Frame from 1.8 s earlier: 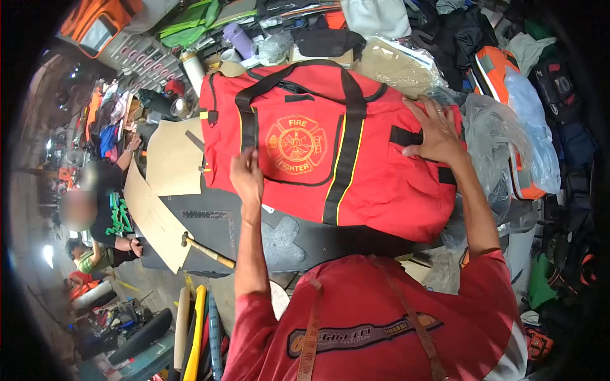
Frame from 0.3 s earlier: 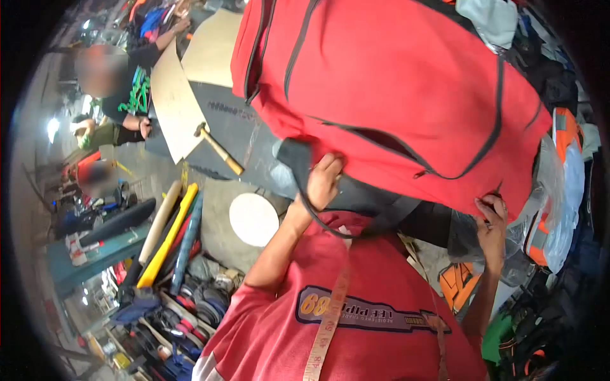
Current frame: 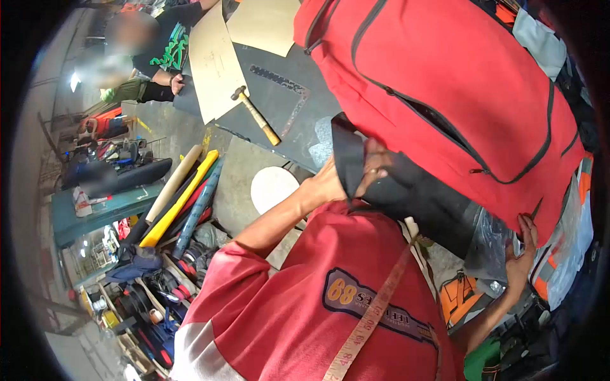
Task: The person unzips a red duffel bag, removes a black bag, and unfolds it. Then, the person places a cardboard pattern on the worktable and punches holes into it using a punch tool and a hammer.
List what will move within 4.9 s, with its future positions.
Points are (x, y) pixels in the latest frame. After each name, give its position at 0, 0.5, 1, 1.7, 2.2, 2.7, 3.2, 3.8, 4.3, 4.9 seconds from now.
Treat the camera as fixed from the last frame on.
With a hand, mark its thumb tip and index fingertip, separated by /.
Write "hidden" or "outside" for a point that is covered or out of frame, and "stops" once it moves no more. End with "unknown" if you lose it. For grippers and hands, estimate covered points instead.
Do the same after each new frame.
red duffel bag: (448, 110) (430, 86) (451, 87) (479, 107) (511, 131) (520, 120) (518, 131) (517, 129) (491, 114) (457, 108)
left hand: (380, 173)/(385, 162) (291, 94)/(289, 94) (341, 58)/(341, 44) (432, 109)/(479, 108) (483, 27)/(525, 50) (486, 53)/(537, 77) (542, 104)/(548, 110) unknown
right hand: (512, 243)/(520, 217) (436, 137)/(446, 127) (432, 146)/(449, 136) (429, 171)/(431, 170) (451, 181)/(453, 182) (509, 168)/(530, 180) (519, 192)/(518, 200) (468, 248)/(463, 257) (400, 135)/(439, 113) (352, 137)/(360, 137)

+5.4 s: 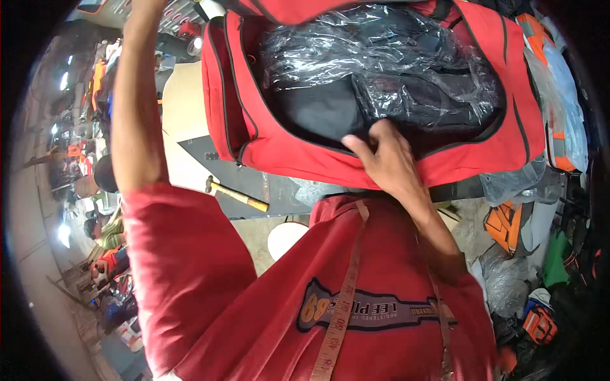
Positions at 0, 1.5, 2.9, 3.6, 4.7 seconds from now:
red duffel bag: (372, 95) (360, 67) stops
black bag with handles: (319, 110) (174, 63) (204, 210) (198, 183) (146, 171)

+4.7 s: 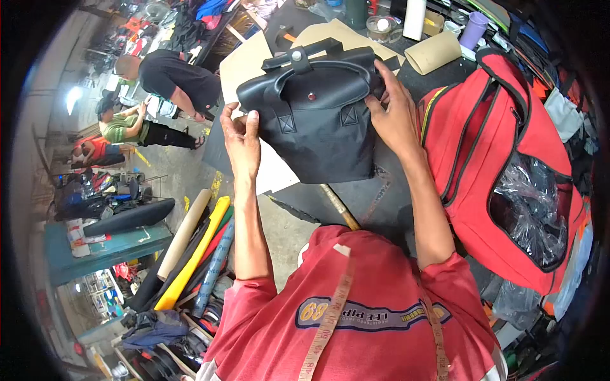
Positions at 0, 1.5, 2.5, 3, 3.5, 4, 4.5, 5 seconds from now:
black bag with handles: (315, 119) (315, 151) (325, 153) (332, 158) (336, 170) (344, 159) (362, 164) (347, 163)
left hand: (253, 113)/(236, 105) (260, 162)/(253, 154) (285, 178)/(284, 159) (271, 181)/(269, 169) (250, 185)/(235, 173) (286, 129)/(281, 115) (297, 139)/(293, 126) (287, 133)/(283, 121)
right hand: (372, 98)/(380, 65) (372, 153)/(377, 125) (379, 156)/(373, 138) (391, 170)/(391, 159) (411, 162)/(421, 130) (446, 152)/(441, 123) (413, 140)/(404, 132) (411, 151)/(407, 139)

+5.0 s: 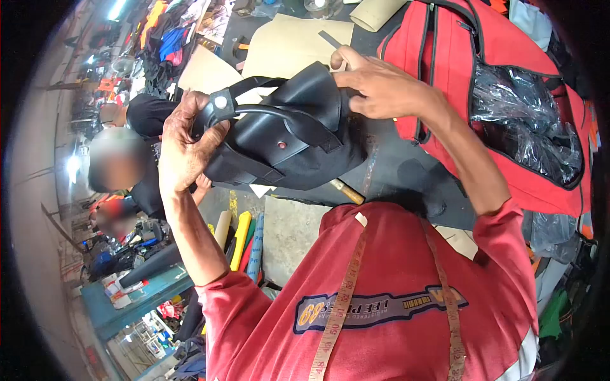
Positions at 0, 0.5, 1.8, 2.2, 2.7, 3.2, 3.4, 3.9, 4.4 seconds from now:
black bag with handles: (284, 131) (280, 132) (273, 146) (263, 161) (272, 158) (272, 159) (274, 163) (260, 174) (261, 153)
left hand: (224, 126)/(216, 118) (205, 150)/(198, 136) (207, 166)/(199, 154) (198, 194)/(186, 177) (218, 195)/(214, 176) (187, 175)/(183, 155) (193, 203)/(192, 197) (216, 219)/(216, 189) (211, 169)/(197, 148)
right hand: (355, 99)/(349, 90) (366, 68)/(351, 67) (362, 107)/(344, 97) (358, 131)/(348, 128) (367, 134)/(363, 127) (309, 115)/(311, 110) (315, 127)/(301, 118) (330, 133)/(310, 112) (302, 69)/(303, 73)

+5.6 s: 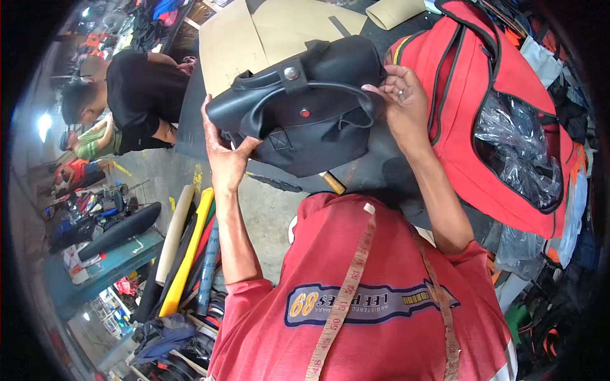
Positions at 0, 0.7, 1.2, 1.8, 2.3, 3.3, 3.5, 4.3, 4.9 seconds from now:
black bag with handles: (303, 110) (291, 87) (277, 105) (269, 103) (287, 92) (300, 85) (291, 87) (296, 87) (303, 86)
left hand: (267, 141)/(209, 95) (228, 25)/(222, 3) (270, 47)/(262, 41) outside unknown
right hand: (366, 88)/(382, 70) (381, 69)/(385, 45) (364, 47)/(346, 28) (367, 80)/outside unknown

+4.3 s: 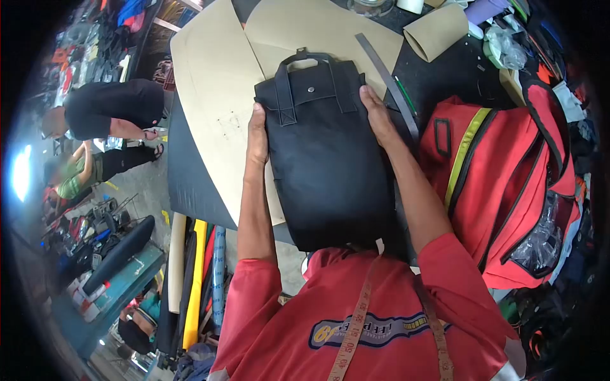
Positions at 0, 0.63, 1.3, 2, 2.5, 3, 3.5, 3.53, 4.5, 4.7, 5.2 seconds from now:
black bag with handles: (324, 157) (332, 153) (341, 146) (387, 275) (366, 298) (336, 315) (314, 324) (315, 326) (350, 350) (344, 350) (327, 343)
left hand: (253, 103)/(269, 96) (326, 60)/(328, 51) (318, 56)/(307, 38) (337, 314)/(323, 310) (322, 333)/(288, 311) (204, 367)/(175, 319) outside outside (355, 351)/(342, 348) (344, 350)/(337, 350) (333, 337)/(320, 353)
right hand: (365, 86)/(363, 83) (366, 74)/(368, 70) (381, 81)/(392, 66) (423, 229)/(452, 200) (432, 251)/(421, 237) (402, 272)/(395, 259) (371, 306)/(379, 297) (373, 306)/(383, 298) (391, 331)/(380, 334) (377, 332)/(374, 340) (365, 325)/(364, 326)

